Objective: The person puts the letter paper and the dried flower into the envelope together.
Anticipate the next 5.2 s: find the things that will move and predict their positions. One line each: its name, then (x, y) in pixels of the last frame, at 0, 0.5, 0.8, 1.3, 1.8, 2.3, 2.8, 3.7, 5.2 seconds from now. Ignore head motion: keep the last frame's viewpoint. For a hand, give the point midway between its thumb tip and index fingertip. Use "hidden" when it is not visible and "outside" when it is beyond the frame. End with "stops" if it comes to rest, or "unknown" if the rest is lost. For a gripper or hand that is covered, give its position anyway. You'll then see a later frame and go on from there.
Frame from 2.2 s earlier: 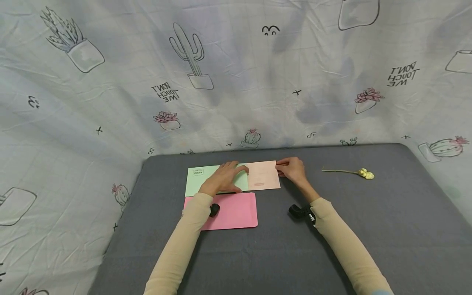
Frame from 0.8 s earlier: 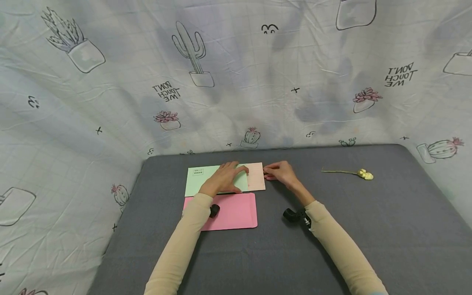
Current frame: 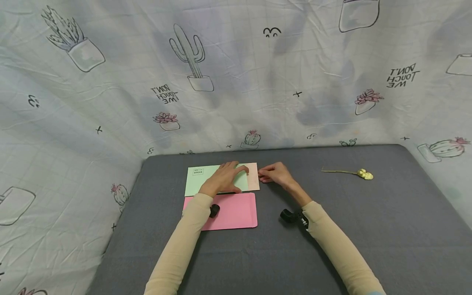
yellow dried flower with stem: (362, 173) (362, 173) (362, 173) (362, 173) (362, 173) (362, 173) (362, 173) (362, 174) (335, 165)
right hand: (258, 172) (254, 174) (253, 174) (250, 175) (248, 175) (265, 172) (311, 160) (365, 175) (337, 167)

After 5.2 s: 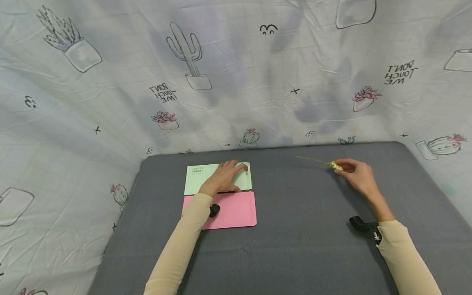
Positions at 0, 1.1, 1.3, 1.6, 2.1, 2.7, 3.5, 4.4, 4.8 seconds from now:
yellow dried flower with stem: (333, 165) (299, 166) (295, 166) (292, 166) (283, 167) (280, 167) (268, 169) (257, 171) (253, 172)
right hand: (336, 167) (302, 167) (298, 168) (294, 168) (285, 167) (281, 168) (269, 169) (258, 171) (256, 170)

